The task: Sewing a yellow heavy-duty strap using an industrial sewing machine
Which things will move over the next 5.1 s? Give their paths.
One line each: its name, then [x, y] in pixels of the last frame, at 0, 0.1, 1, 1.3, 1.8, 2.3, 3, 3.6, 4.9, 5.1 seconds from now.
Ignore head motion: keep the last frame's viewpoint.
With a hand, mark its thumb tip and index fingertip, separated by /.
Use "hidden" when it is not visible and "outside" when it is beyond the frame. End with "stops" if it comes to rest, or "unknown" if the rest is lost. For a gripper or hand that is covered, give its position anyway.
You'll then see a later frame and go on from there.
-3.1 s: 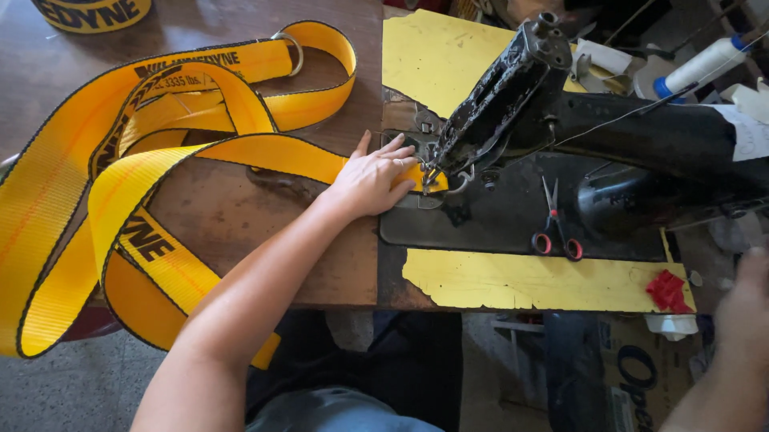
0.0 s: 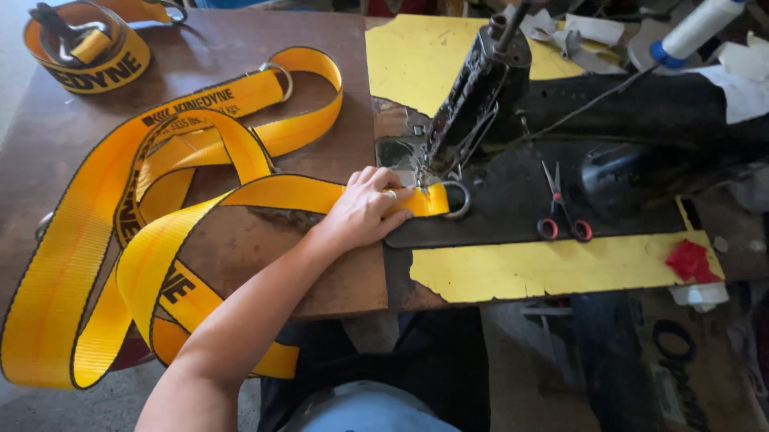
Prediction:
yellow strap with metal ring and dark hook: [156, 246] [159, 243] [157, 256] [158, 258] [158, 261] [160, 259] stops
left hand: [407, 219]/[411, 195] [410, 220]/[414, 195] [415, 226]/[416, 193] [416, 220]/[416, 193] [418, 218]/[411, 200] [418, 212]/[412, 193] [410, 215]/[402, 201] [410, 200]/[406, 191] [414, 190]/[408, 176] [399, 200]/[395, 167]

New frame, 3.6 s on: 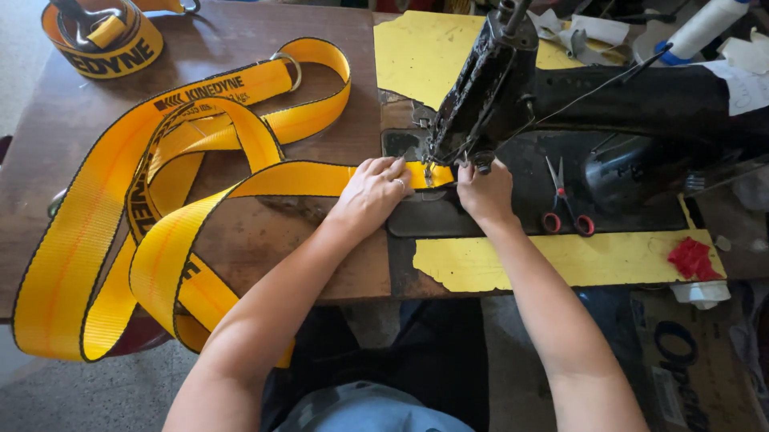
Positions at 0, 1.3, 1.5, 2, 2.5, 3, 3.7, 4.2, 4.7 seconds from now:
yellow strap with metal ring and dark hook: [166, 242] [173, 245] [171, 244] [376, 212] [510, 325] [510, 352] [504, 317] [494, 312] [496, 310]
left hand: [414, 190]/[410, 181] [418, 182]/[413, 168] [403, 190]/[400, 158] [373, 249]/[350, 225] [558, 267]/[535, 263] [415, 207]/[414, 192] [419, 211]/[414, 200] [417, 212]/[415, 196] [419, 204]/[414, 187]
right hand: [467, 164]/[468, 170] [470, 166]/[468, 168] [473, 161]/[476, 161] [444, 142]/[462, 134] [454, 157]/[469, 158] [457, 221]/[458, 200] [457, 215]/[455, 195] [457, 216]/[455, 195] [458, 207]/[457, 184]

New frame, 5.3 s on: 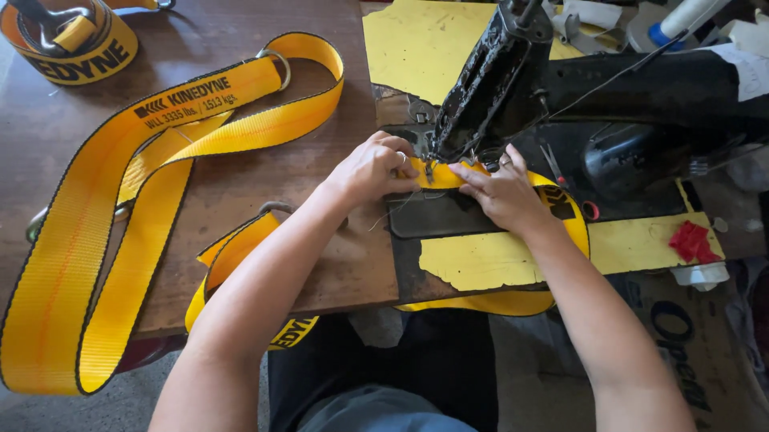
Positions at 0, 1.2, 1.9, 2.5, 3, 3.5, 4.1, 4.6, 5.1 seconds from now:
yellow strap with metal ring and dark hook: [505, 301] [509, 300] [468, 282] [514, 323] [456, 348] [399, 366] [294, 391] [282, 393] [264, 266]
left hand: [418, 190]/[414, 175] [422, 177]/[411, 163] [546, 320]/[529, 284] [361, 361]/[339, 347] outside/[6, 198] [136, 7]/outside [395, 241]/[389, 241] [387, 220]/[398, 212] [382, 220]/[406, 205]
right hand: [461, 191]/[455, 167] [463, 179]/[464, 168] [452, 150]/[458, 122] [486, 170]/[511, 176] [504, 193]/[496, 180] [483, 240]/[484, 224] [379, 266]/[374, 268] [455, 180]/[454, 163] [465, 173]/[455, 165]

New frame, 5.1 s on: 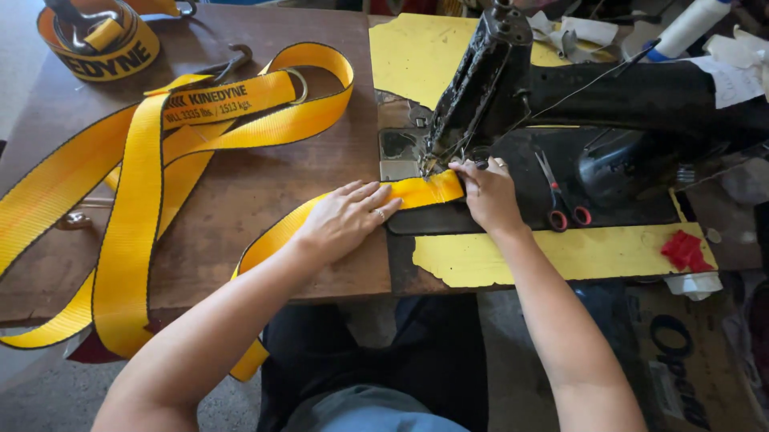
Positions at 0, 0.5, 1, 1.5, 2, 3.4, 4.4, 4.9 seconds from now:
yellow strap with metal ring and dark hook: [262, 254] [260, 250] [259, 247] [257, 240] [252, 234] stops
left hand: [376, 214]/[399, 202] [376, 212]/[398, 201] [377, 210]/[401, 197] [373, 202]/[400, 189] [375, 195]/[399, 183] [379, 184]/[399, 172] stops
right hand: [459, 175]/[449, 167] [463, 175]/[450, 167] [465, 172]/[453, 168] [469, 167]/[467, 165] [469, 162]/[474, 159] [476, 157]/[483, 153] unknown

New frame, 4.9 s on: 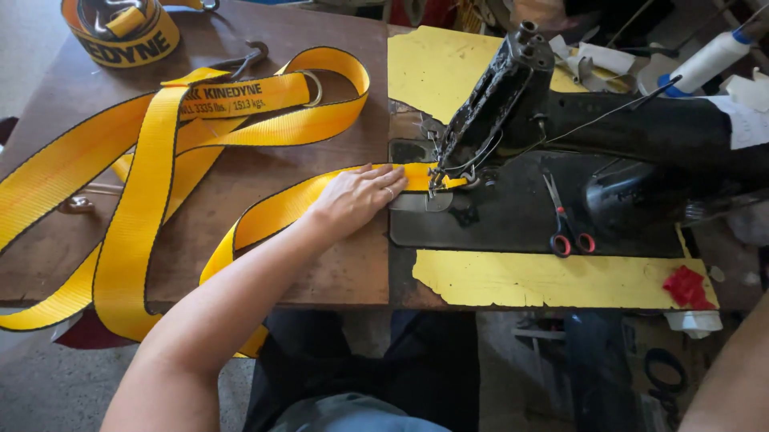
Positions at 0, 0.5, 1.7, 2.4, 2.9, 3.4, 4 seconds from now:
yellow strap with metal ring and dark hook: [252, 228] [252, 223] [352, 346] [367, 335] stops
left hand: [382, 192]/[407, 181] [350, 188]/[371, 180] [410, 211]/[415, 206] [414, 215]/[413, 206] [418, 209]/[415, 202] [419, 206]/[417, 198] [420, 202]/[419, 196]

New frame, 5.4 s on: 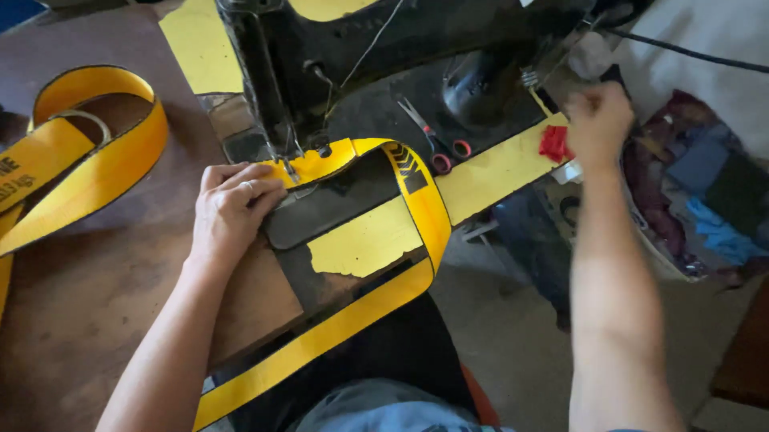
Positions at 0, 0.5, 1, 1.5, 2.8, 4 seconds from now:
yellow strap with metal ring and dark hook: [354, 317] [319, 341] [317, 345] [324, 338] stops
right hand: [568, 99]/[576, 99] [567, 121]/[573, 116] [374, 174]/[369, 149] [371, 148]/[345, 153] [370, 147]/[346, 149] [367, 158]/[344, 150]

